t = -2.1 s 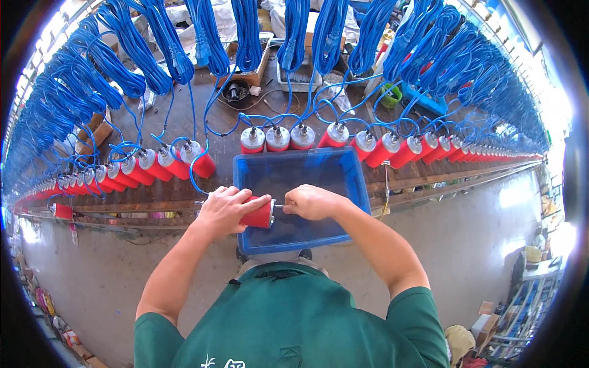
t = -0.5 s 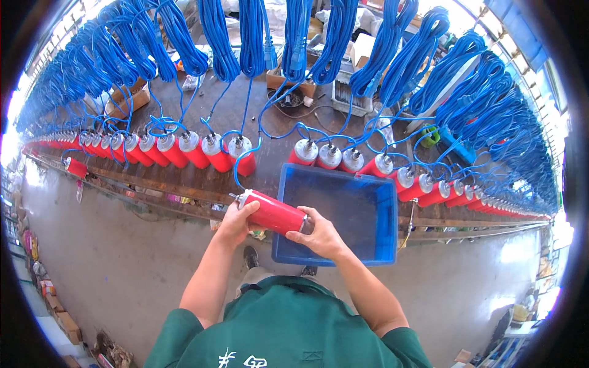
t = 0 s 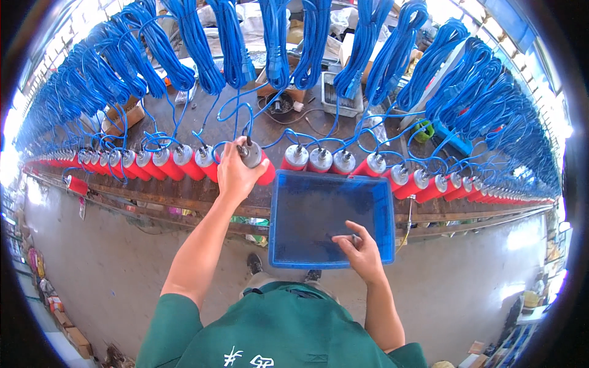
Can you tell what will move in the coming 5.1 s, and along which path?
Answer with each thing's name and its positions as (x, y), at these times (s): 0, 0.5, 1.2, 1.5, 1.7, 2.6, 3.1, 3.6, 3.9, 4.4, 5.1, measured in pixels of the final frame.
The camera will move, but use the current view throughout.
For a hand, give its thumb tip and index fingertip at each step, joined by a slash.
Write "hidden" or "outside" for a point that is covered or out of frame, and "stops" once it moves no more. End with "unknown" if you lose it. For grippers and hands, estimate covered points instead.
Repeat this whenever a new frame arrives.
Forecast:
blue plastic tub: (332, 220) (332, 220) (332, 220) (332, 220) (332, 220) (334, 225) (333, 225) (360, 231) (385, 231) (405, 230) (408, 219)
metal T-handle valve stem tool: (353, 240) (373, 253) (375, 246) (405, 236) (405, 236) (406, 237) (396, 246) (420, 249) (441, 247) (460, 244) (462, 231)
metal air chuck with yellow hose: (410, 210) (410, 210) (410, 210) (410, 210) (411, 210) (406, 221) (392, 232) (415, 235) (441, 235) (460, 236) (463, 221)
left hand: (264, 159)/(241, 139) (273, 158)/(257, 140) (273, 161)/(253, 146) (273, 162)/(252, 146) (265, 172)/(244, 151) (273, 226)/(273, 197) (274, 223)/(272, 194) (307, 233)/(304, 204) (343, 232)/(340, 204) (378, 231)/(376, 205) (387, 217)/(384, 193)
right hand: (341, 240)/(346, 224) (362, 251)/(364, 239) (366, 243)/(366, 236) (399, 232)/(399, 228) (412, 221)/(415, 223) (395, 234)/(397, 238) (384, 248)/(388, 252) (409, 250)/(413, 253) (431, 246)/(434, 251) (451, 239)/(455, 247) (454, 227)/(458, 233)

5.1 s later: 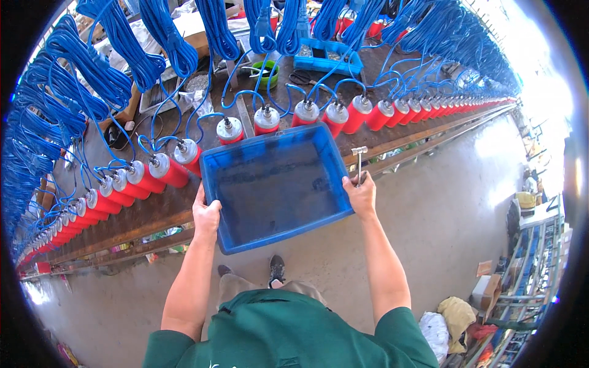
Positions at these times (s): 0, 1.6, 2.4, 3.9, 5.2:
red cylindrical pump with blue cable: (117, 191) (117, 191) (117, 191) (113, 212) (208, 209)
metal T-handle valve stem tool: (362, 178) (470, 109) hidden (384, 195) (275, 204)
metal air chuck with yellow hose: (359, 164) hidden (344, 143) hidden (359, 141)
left hand: (219, 204)/(210, 176) (200, 210)/(181, 190) (209, 205)/(191, 186) (134, 212)/(115, 208) (175, 208)/(188, 205)
right hand: (346, 177)/(356, 182) (461, 100)/(464, 103) (346, 149)/(351, 144) (374, 198)/(378, 190) (283, 209)/(277, 202)

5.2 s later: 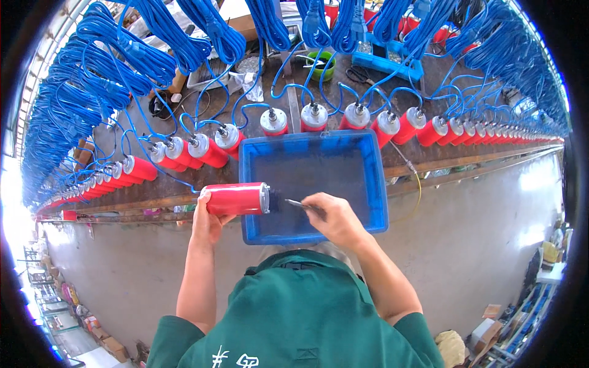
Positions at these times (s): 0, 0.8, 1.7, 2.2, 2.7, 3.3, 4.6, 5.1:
metal T-handle valve stem tool: (304, 206) (281, 185) (291, 181) stops
right hand: (310, 213)/(306, 204) (295, 195)/(286, 188) (301, 179)/(303, 179) (309, 176)/(309, 189) (310, 175)/(310, 193) (296, 191)/(298, 167) (296, 167)/(294, 169) (293, 167)/(300, 184)

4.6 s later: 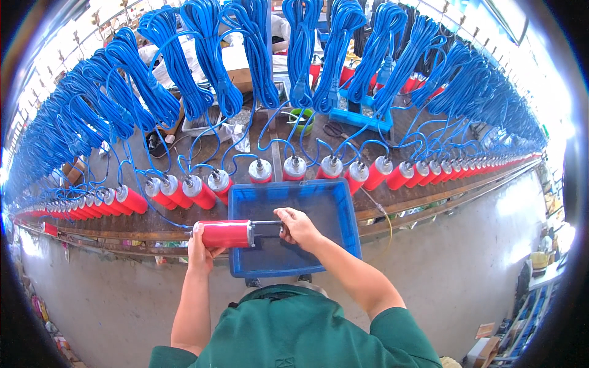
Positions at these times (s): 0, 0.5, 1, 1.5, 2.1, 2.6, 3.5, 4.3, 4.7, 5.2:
red cylindrical pump with blue cable: (225, 234) (224, 234) (225, 233) (225, 233) (220, 232) (218, 235) (225, 233) (226, 233) (235, 233) (275, 227)
metal T-handle valve stem tool: (272, 223) (271, 223) (270, 223) (270, 221) (268, 221) (265, 220) (274, 217) (275, 218) (281, 224) (311, 225)
metal air chuck with yellow hose: (375, 201) (375, 201) (375, 201) (375, 201) (368, 194) (378, 214) (302, 234) (301, 236) (383, 179) (375, 202)
left hand: (199, 222)/(210, 224) (197, 222)/(210, 224) (199, 223)/(209, 223) (197, 222)/(209, 223) (193, 223)/(202, 221) (190, 227)/(201, 226) (198, 226)/(209, 224) (200, 224)/(212, 226) (217, 226)/(215, 224) (262, 218)/(258, 219)
right hand: (278, 211)/(276, 213) (276, 210)/(281, 226) (277, 210)/(274, 215) (274, 211)/(279, 227) (368, 195)/(370, 192) (373, 203)/(373, 195) (299, 209)/(292, 211) (296, 211)/(292, 212) (379, 173)/(375, 161) (379, 208)/(379, 210)

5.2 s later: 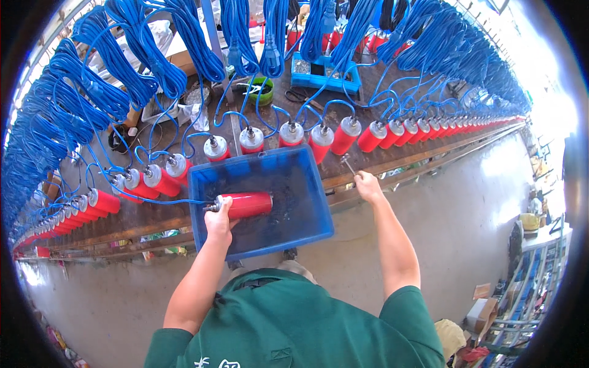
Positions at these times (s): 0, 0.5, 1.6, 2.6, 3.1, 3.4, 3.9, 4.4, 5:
metal air chuck with yellow hose: (351, 168) (339, 164) (340, 172) stops
left hand: (230, 197)/(227, 198) (227, 209)/(227, 209) (233, 231)/(233, 219) (233, 233)/(234, 221) (236, 234)/(238, 224) (240, 237)/(242, 229) stops
right hand: (356, 175)/(357, 176) (344, 179)/(340, 165) (163, 352)/(149, 324) (171, 325)/(161, 310) (289, 177)/(285, 171) (326, 184)/(333, 173) (328, 188)/(332, 180) (328, 187)/(331, 179) unknown

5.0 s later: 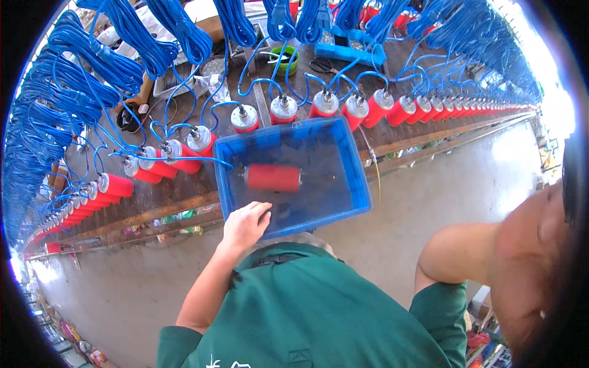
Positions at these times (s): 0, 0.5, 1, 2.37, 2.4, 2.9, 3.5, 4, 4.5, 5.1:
red cylindrical pump with blue cable: (273, 178) (273, 178) (273, 178) (258, 178) (256, 178) (221, 202) stops
metal T-handle valve stem tool: (319, 177) (319, 177) (319, 177) (308, 174) (308, 174) (274, 187) (273, 178) (276, 176) (274, 179) (272, 179)
left hand: (270, 215)/(271, 207) (272, 211)/(271, 202) (273, 212)/(274, 204) (250, 195)/(270, 160) (248, 196)/(269, 160) (226, 219)/(240, 181) stops

